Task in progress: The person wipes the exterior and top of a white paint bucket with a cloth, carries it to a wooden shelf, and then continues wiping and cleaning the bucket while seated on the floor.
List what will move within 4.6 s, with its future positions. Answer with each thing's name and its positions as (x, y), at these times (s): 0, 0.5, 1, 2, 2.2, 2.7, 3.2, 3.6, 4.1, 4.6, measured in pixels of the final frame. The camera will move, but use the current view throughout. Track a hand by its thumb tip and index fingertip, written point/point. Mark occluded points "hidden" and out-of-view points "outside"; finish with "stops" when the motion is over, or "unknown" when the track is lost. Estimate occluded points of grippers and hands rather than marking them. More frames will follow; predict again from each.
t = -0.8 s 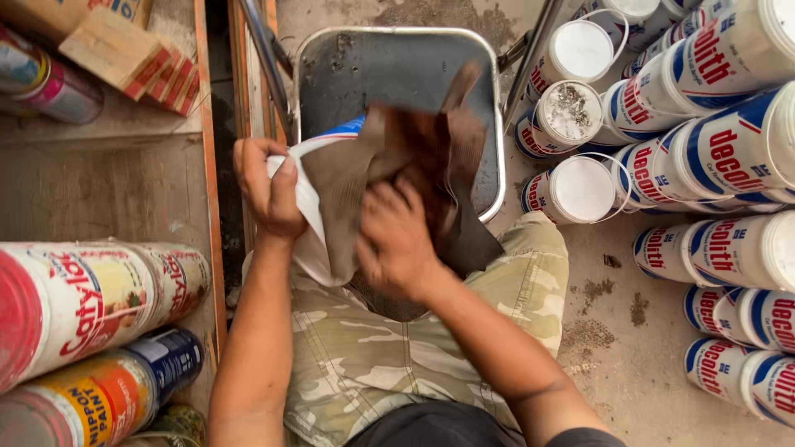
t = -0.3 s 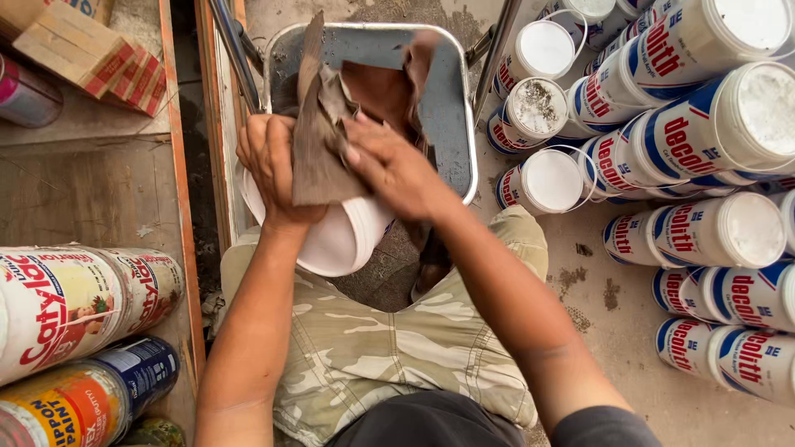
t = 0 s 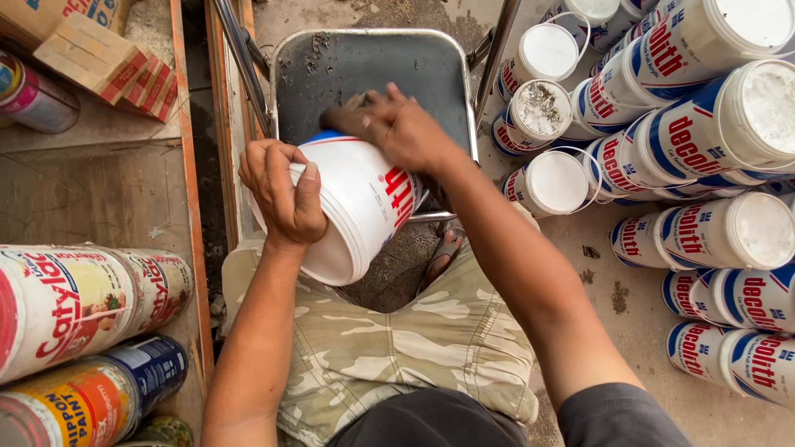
white Decolith paint bucket: (342, 201) (344, 209) (359, 193) (354, 175) (342, 157) (327, 136) (347, 120) (331, 120) stops
brown cloth: (360, 120) (377, 136) (409, 125) (481, 171) (465, 219) (455, 203) (427, 220) (409, 181) (377, 185) (320, 214)
left hand: (315, 177)/(303, 180) (335, 170)/(324, 173) (339, 192)/(323, 192) (331, 118)/(318, 128) (304, 70)/(301, 84) (280, 36)/(271, 46) (312, 44)/(280, 82) (281, 107)/(263, 138) (262, 94)/(259, 116) (281, 135)/(280, 152)
right hand: (357, 134)/(351, 141) (371, 170)/(359, 153) (406, 118)/(409, 135) (518, 149)/(501, 156) (501, 188)/(499, 194) (451, 225)/(458, 221) (439, 223)/(445, 216) (419, 183)/(445, 158) (410, 163)/(413, 153) (347, 202)/(379, 200)

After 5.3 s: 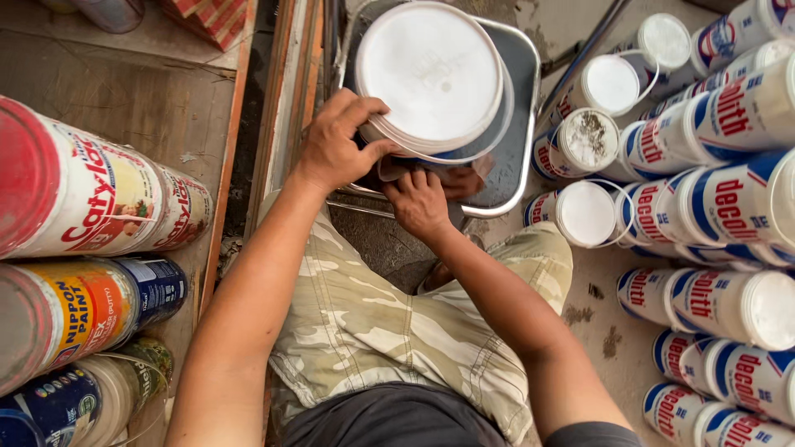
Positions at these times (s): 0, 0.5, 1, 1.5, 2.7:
brown cloth: (441, 180) (448, 191) (413, 199) (439, 171) (406, 156)
left hand: (400, 154)/(387, 114) (401, 141)/(386, 112) (400, 210)/(399, 188) (408, 142)/(403, 147) (393, 171)/(381, 155)
right hand: (396, 193)/(391, 190) (405, 198)/(402, 191) (425, 232)/(411, 211) (415, 188)/(413, 172) (396, 176)/(396, 157)

